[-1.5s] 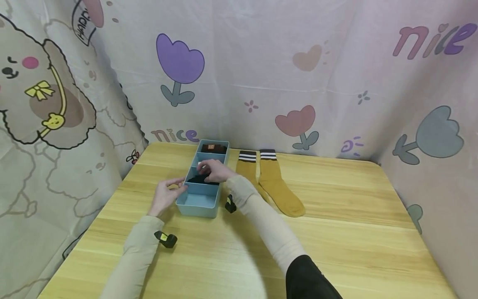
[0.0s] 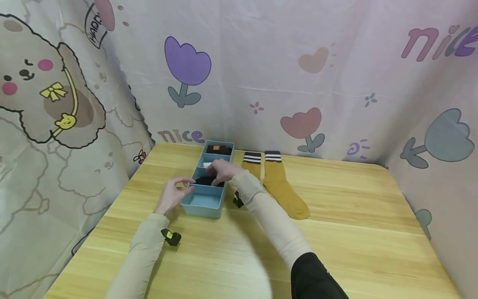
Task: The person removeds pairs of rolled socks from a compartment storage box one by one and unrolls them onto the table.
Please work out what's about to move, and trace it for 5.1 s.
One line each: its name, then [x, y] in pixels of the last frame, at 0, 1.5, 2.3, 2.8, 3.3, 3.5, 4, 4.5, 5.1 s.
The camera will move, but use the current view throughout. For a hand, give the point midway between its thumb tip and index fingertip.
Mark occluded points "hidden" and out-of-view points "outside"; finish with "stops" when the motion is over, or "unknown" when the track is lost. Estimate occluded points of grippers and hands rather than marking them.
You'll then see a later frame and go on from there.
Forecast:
black sock: [207, 179] [205, 179] [205, 175] [218, 164] [233, 172] [237, 175] [243, 182] [266, 216] [303, 230]
black sock: [207, 179] [205, 179] [205, 175] [218, 164] [233, 172] [237, 175] [243, 182] [266, 216] [303, 230]
left hand: [188, 187] [188, 186] [188, 186] [189, 185] [191, 186] [191, 186] [198, 177] [253, 219] [290, 234]
right hand: [202, 180] [200, 178] [202, 174] [217, 161] [233, 169] [236, 171] [242, 179] [262, 214] [301, 227]

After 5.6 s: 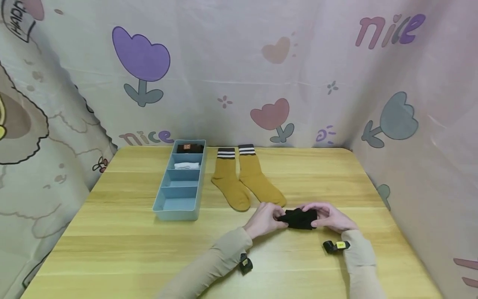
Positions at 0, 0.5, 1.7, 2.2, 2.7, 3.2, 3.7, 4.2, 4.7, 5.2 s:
black sock: [299, 218] [300, 219] [310, 214] [311, 212] [308, 211] [307, 209] [307, 207] [306, 205] stops
black sock: [299, 218] [300, 219] [310, 214] [311, 212] [308, 211] [307, 209] [307, 207] [306, 205] stops
left hand: [283, 225] [286, 227] [297, 229] [298, 227] [294, 228] stops
right hand: [304, 220] [304, 212] [307, 194] [305, 193] [303, 189] [301, 185] [299, 182] [301, 183] [298, 177] [296, 176]

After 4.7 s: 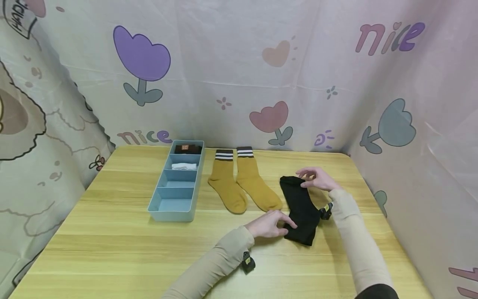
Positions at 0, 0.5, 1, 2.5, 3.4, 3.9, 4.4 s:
black sock: [302, 208] [302, 207] [301, 207] [316, 203] [322, 196] [314, 191] [300, 187]
black sock: [302, 208] [302, 207] [301, 207] [316, 203] [322, 196] [314, 191] [300, 187]
left hand: [289, 233] [289, 233] [288, 233] [301, 221] [297, 199] [289, 184] [276, 176]
right hand: [296, 180] [294, 179] [291, 179] [324, 183] [344, 191] [341, 193] [327, 193]

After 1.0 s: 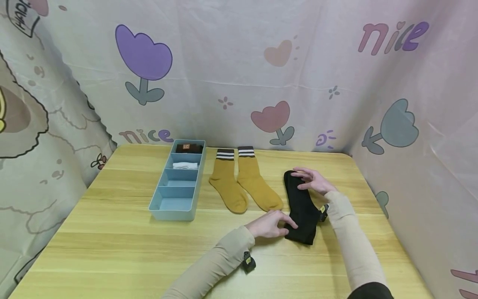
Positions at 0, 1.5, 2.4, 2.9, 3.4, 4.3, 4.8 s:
black sock: [302, 207] [317, 203] [323, 197] [315, 191] [301, 187] [291, 183] [288, 182]
black sock: [302, 207] [317, 203] [323, 197] [316, 191] [301, 187] [291, 183] [288, 182]
left hand: [289, 233] [302, 221] [298, 199] [290, 184] [277, 176] [266, 169] [264, 166]
right hand: [292, 179] [325, 184] [346, 191] [343, 193] [328, 194] [316, 195] [309, 196]

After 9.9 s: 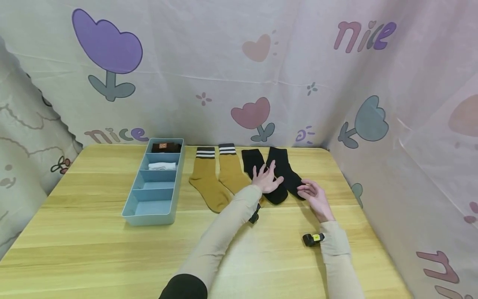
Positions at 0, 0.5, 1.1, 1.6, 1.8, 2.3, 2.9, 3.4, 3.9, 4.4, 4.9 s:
black sock: [288, 174] [289, 186] stops
left hand: [275, 169] [272, 164] [258, 161] [225, 154] [204, 153] [141, 163] [123, 179] [129, 179] stops
right hand: [297, 187] [298, 185] [284, 179] [275, 178] [271, 178] [251, 178] [220, 178] [185, 168] [166, 160] [152, 158] [147, 162]

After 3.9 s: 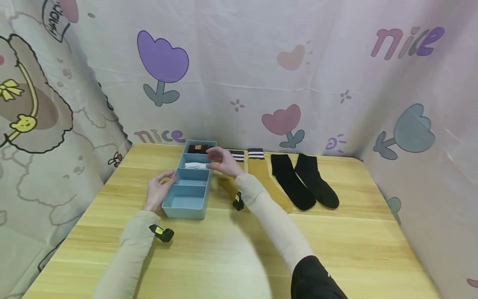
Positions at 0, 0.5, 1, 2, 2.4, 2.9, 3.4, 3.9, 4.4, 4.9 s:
rolled white socks: [196, 166] [196, 166] [196, 166] [191, 168] [190, 168] [189, 166] [190, 165] [193, 160] [209, 179] [245, 220]
right hand: [201, 159] [189, 157] [184, 160] [182, 165] [184, 166] [182, 165] [182, 162] [185, 157] [203, 178] [237, 218]

